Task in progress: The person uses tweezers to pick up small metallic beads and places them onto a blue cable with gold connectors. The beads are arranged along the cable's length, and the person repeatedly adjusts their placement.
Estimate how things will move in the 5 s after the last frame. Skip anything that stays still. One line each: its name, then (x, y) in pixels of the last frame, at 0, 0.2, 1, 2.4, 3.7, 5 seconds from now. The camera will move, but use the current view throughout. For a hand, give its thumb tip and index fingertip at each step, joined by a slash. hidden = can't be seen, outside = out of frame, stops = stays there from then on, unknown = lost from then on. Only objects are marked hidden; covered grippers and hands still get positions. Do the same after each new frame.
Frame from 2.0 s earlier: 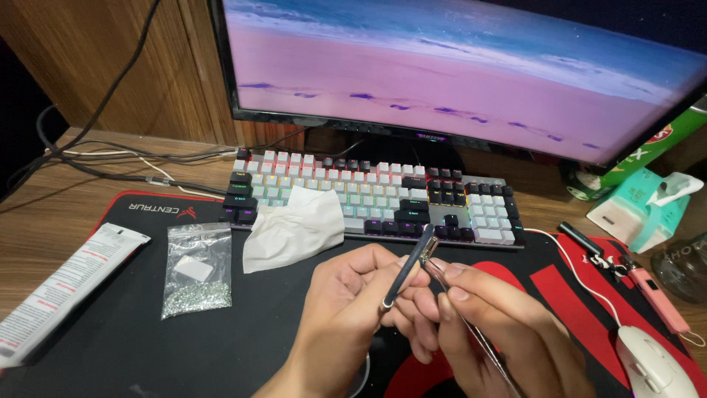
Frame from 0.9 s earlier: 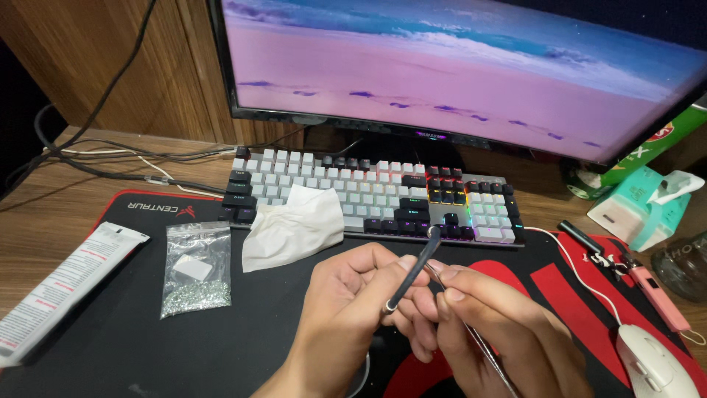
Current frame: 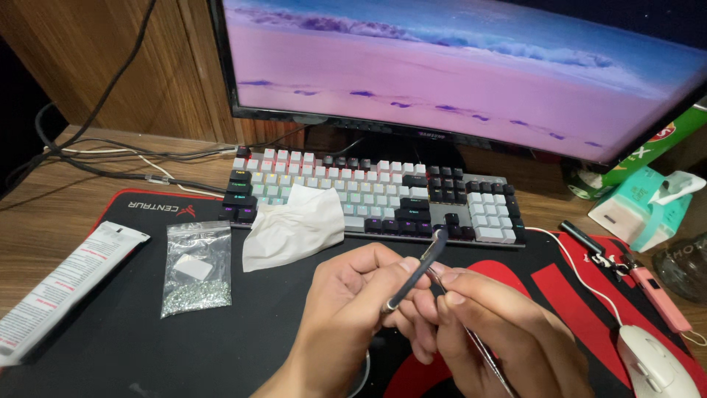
blue cable bracelet with gold connectors: (415, 273) (411, 270) (399, 267) (404, 291) (410, 302) (412, 328)
metal tweezers: (475, 337) (475, 337) (469, 338) (510, 294) (521, 291) (523, 299)
left hand: (413, 261)/(422, 293) (420, 267)/(427, 291) (417, 269)/(420, 299) (443, 313)/(424, 332) (453, 324)/(467, 355) (464, 346)/(473, 371)
right hand: (443, 295)/(449, 297) (448, 300)/(449, 296) (447, 306)/(448, 301) (459, 289)/(442, 292) (471, 297)/(450, 308) (475, 307)/(459, 327)

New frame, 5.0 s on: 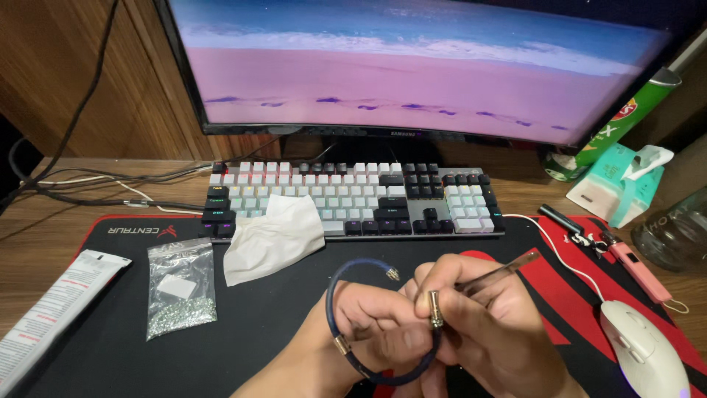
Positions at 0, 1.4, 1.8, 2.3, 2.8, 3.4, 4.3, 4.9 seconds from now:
blue cable bracelet with gold connectors: (382, 321) (400, 310) (410, 312) (420, 314) (392, 298) (374, 300) (401, 309) (418, 314)
metal tweezers: (484, 282) (486, 280) (489, 290) (491, 291) (491, 295) (493, 300) (503, 306) (498, 308)
left hand: (430, 333)/(444, 356) (416, 302)/(414, 334) (419, 302)/(415, 330) (419, 299)/(415, 329) (412, 296)/(426, 320) (414, 303)/(422, 335) (419, 305)/(394, 347) (426, 301)/(414, 336)
right hand: (438, 294)/(428, 315) (427, 292)/(414, 286) (429, 290)/(424, 292) (426, 286)/(418, 295) (424, 288)/(414, 282) (428, 299)/(418, 287) (432, 292)/(433, 275) (428, 290)/(424, 285)

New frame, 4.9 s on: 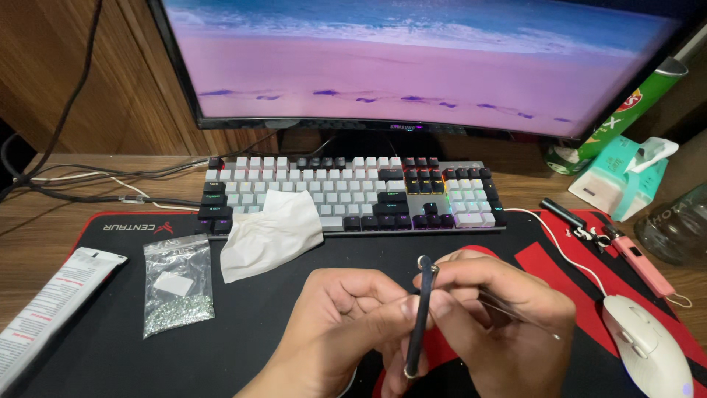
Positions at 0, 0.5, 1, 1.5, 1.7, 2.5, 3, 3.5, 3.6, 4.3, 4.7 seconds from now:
blue cable bracelet with gold connectors: (421, 316) (425, 317) (422, 316) (380, 297) (361, 300) (358, 313) (393, 294) (417, 266) (408, 262) (395, 282) (402, 277)
metal tweezers: (504, 310) (505, 312) (501, 302) (502, 298) (504, 296) (496, 304) (509, 283) (507, 277) (508, 280) (508, 299) (512, 307)
left hand: (429, 304)/(417, 339) (425, 303)/(419, 334) (421, 303)/(421, 334) (411, 298)/(422, 321) (411, 302)/(424, 328) (404, 336)/(417, 373) (407, 277)/(453, 353) (375, 285)/(386, 256) (382, 294)/(396, 267) (401, 282)/(396, 277) (409, 292)/(401, 276)
right hand: (431, 291)/(427, 286) (428, 291)/(426, 293) (430, 290)/(428, 294) (440, 280)/(426, 267) (450, 282)/(425, 268) (440, 311)/(402, 279) (449, 292)/(433, 290) (448, 262)/(437, 253) (448, 264)/(438, 252) (441, 271)/(438, 265) (438, 275)/(437, 264)

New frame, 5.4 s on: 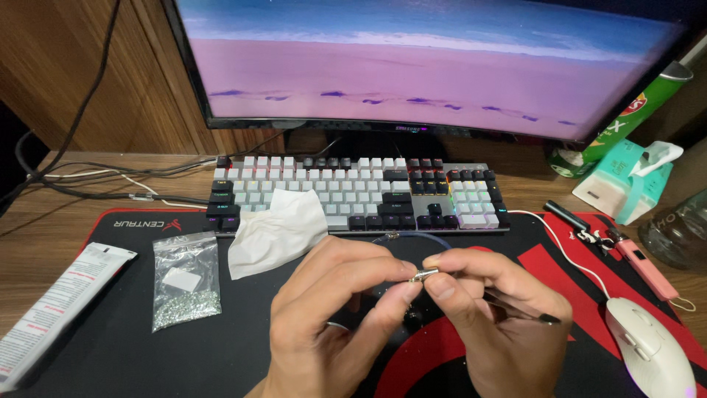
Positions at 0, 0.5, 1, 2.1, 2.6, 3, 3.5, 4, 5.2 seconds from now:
blue cable bracelet with gold connectors: (410, 254) (413, 241) (410, 224) (405, 254) (400, 262) (397, 302) (368, 287) (376, 287) (368, 302)
metal tweezers: (508, 303) (519, 298) (509, 310) (510, 330) (483, 298) (484, 269) (487, 277) (489, 268) (482, 276)
left hand: (414, 282)/(410, 275) (418, 280)/(407, 261) (407, 275)/(399, 260) (385, 305)/(409, 288) (386, 260)/(389, 238) (405, 271)/(405, 257) (424, 297)/(430, 328) (426, 298)/(437, 329) (417, 309)/(419, 320)
right hand: (435, 272)/(434, 260) (442, 269)/(446, 256) (431, 269)/(439, 252) (435, 300)/(437, 279) (428, 261)/(426, 257) (440, 250)/(422, 258) (433, 267)/(415, 261) (429, 267)/(414, 276) (422, 283)/(408, 287)

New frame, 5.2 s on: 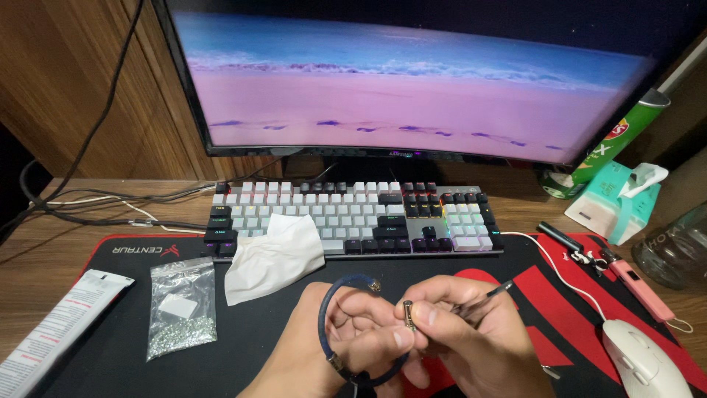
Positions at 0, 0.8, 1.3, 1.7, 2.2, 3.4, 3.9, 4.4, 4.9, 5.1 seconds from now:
blue cable bracelet with gold connectors: (365, 329) (370, 323) (375, 326) (374, 319) (366, 309) (359, 318) (364, 320) (369, 327) (367, 324) (363, 313)
metal tweezers: (477, 302) (488, 303) (490, 311) (491, 316) (487, 311) (489, 324) (491, 325) (491, 327) (486, 322) (488, 319)
left hand: (413, 337)/(416, 348) (421, 337)/(436, 346) (424, 335)/(427, 361) (415, 324)/(410, 330) (409, 318)/(411, 338) (410, 325)/(403, 341) (415, 331)/(411, 341) (420, 334)/(414, 337) (419, 329)/(415, 351) (412, 320)/(412, 342)
right hand: (418, 309)/(405, 313) (432, 310)/(411, 308) (431, 322)/(414, 311) (427, 312)/(412, 303) (421, 308)/(405, 296) (419, 328)/(412, 310) (424, 325)/(417, 311) (425, 325)/(417, 316) (421, 321)/(408, 316) (424, 315)/(414, 303)

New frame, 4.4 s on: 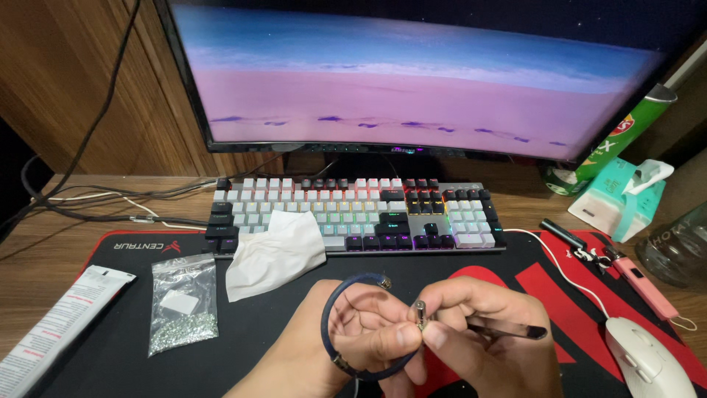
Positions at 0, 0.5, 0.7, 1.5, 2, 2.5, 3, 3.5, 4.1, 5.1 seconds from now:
blue cable bracelet with gold connectors: (371, 326) (369, 323) (366, 312) (376, 324) (364, 299) (380, 297) (389, 249) (387, 247) (373, 242) (368, 258)
metal tweezers: (495, 326) (490, 322) (491, 318) (491, 321) (500, 293) (483, 296) (493, 283) (487, 286) (496, 317) (453, 336)
left hand: (422, 333)/(417, 335) (422, 328)/(417, 351) (415, 320)/(415, 341) (420, 325)/(413, 330) (406, 296)/(408, 311) (413, 308)/(420, 314) (399, 289)/(399, 282) (392, 280)/(396, 296) (370, 275)/(374, 274) (364, 288)/(368, 286)
right hand: (427, 324)/(420, 315) (423, 321)/(410, 315) (426, 314)/(417, 301) (428, 314)/(416, 308) (445, 282)/(425, 250) (425, 280)/(413, 278) (433, 262)/(421, 259) (425, 263)/(417, 258) (492, 312)/(455, 315) (440, 341)/(437, 337)

